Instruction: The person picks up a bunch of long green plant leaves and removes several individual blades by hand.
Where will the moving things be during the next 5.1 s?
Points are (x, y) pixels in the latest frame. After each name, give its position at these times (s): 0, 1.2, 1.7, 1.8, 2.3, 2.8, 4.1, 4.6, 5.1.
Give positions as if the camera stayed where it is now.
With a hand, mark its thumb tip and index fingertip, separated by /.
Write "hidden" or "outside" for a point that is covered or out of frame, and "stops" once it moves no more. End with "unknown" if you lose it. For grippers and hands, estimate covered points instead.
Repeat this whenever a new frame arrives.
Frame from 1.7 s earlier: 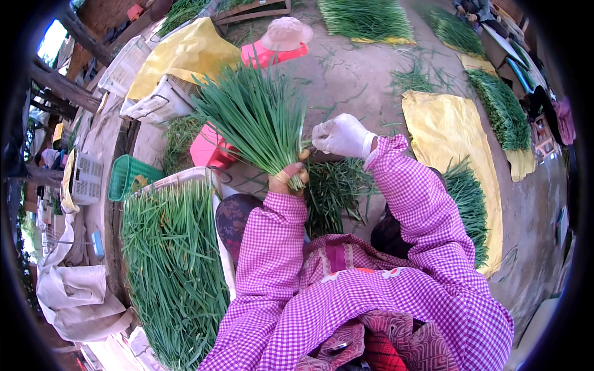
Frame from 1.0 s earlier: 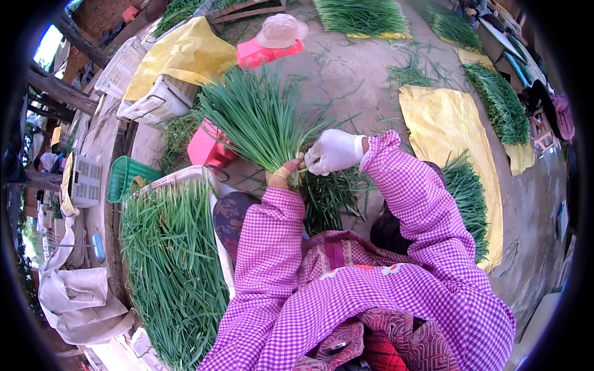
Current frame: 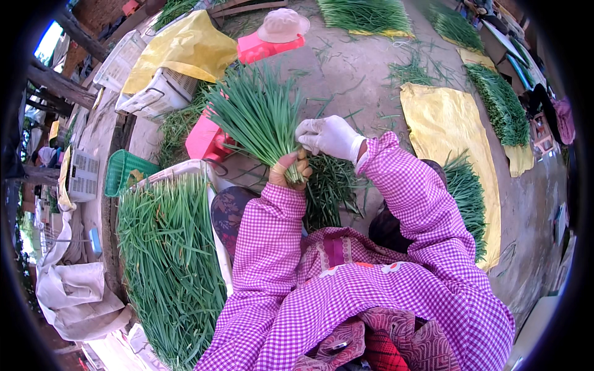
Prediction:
bunch of long green leaves: (265, 122) (273, 119) (277, 117) (277, 118) (275, 120) (278, 119) (272, 120) (269, 130) (281, 127)
left hand: (291, 154)/(299, 149) (306, 163)/(306, 151) (296, 152)/(307, 149) (294, 151)/(308, 148) (300, 151)/(310, 150) (294, 155)/(309, 149) (310, 165)/(305, 149) (295, 160)/(299, 151) (310, 165)/(311, 150)
right hand: (302, 138)/(300, 137) (304, 125)/(299, 120) (301, 133)/(291, 125) (302, 132)/(292, 124) (297, 134)/(300, 127) (298, 130)/(303, 126) (314, 104)/(308, 106) (329, 107)/(328, 107) (309, 124)/(312, 120)

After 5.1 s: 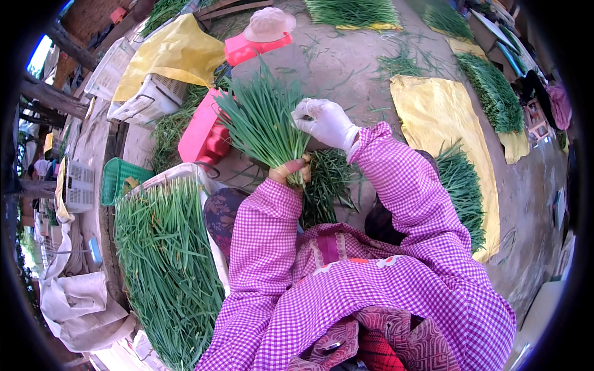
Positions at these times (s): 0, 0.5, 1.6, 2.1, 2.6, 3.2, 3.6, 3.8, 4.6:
bunch of long green leaves: (269, 125) (249, 106) (319, 131) (289, 143) (292, 143) (270, 150) (246, 171) (246, 174) (217, 187)
left hand: (300, 162)/(300, 147) (267, 151)/(268, 146) (344, 171)/(299, 129) (311, 165)/(313, 164) (309, 164)/(312, 169) (284, 178)/(297, 159) (259, 203)/(274, 172) (262, 208)/(275, 178) (235, 221)/(248, 190)
right hand: (296, 121)/(300, 117) (296, 134)/(282, 80) (306, 100)/(310, 91) (336, 71)/(329, 69) (313, 109)/(319, 106) (310, 106)/(309, 110) (344, 67)/(334, 73) (295, 103)/(287, 117) (312, 131)/(303, 95)

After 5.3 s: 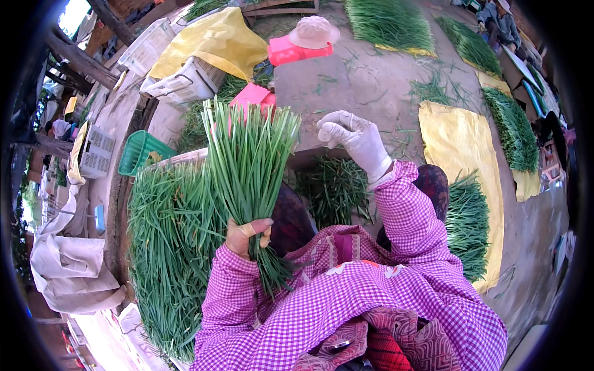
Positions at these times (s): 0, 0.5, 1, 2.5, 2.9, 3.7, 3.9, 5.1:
bunch of long green leaves: (251, 181) (255, 184) (265, 178) (281, 185) (283, 187) (285, 181) stops
left hand: (269, 222)/(267, 213) (269, 227)/(267, 217) (279, 222)/(276, 207) (288, 229)/(285, 214) (288, 230)/(287, 218) (297, 223)/(294, 210) (299, 222)/(295, 209) (288, 220)/(285, 208)
right hand: (324, 130)/(323, 126) (353, 110)/(352, 105) (306, 153)/(310, 145) (315, 146)/(319, 136) (341, 125)/(342, 115) (301, 159)/(307, 136) (299, 157)/(304, 142) (322, 142)/(323, 126)

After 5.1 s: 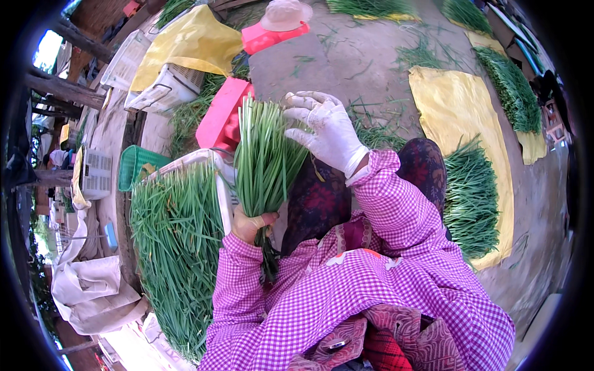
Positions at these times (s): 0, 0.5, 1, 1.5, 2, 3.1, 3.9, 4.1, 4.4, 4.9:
bunch of long green leaves: (263, 176) (261, 175) (259, 177) (259, 179) (255, 181) (259, 182) (253, 183) (251, 181) (255, 181) (245, 161)
left hand: (274, 216)/(271, 204) (274, 218)/(269, 202) (272, 220)/(267, 204) (270, 219)/(265, 203) (267, 220)/(262, 203) (268, 225)/(262, 208) (266, 226)/(260, 207) (263, 224)/(257, 206) (265, 225)/(260, 207) (230, 210)/(212, 189)
right hand: (293, 132)/(291, 115) (286, 150)/(283, 135) (297, 134)/(295, 122) (317, 106)/(322, 94) (322, 99)/(323, 90) (310, 119)/(308, 109) (347, 87)/(339, 83) (342, 88)/(341, 78) (299, 133)/(299, 122) (389, 68)/(385, 59)

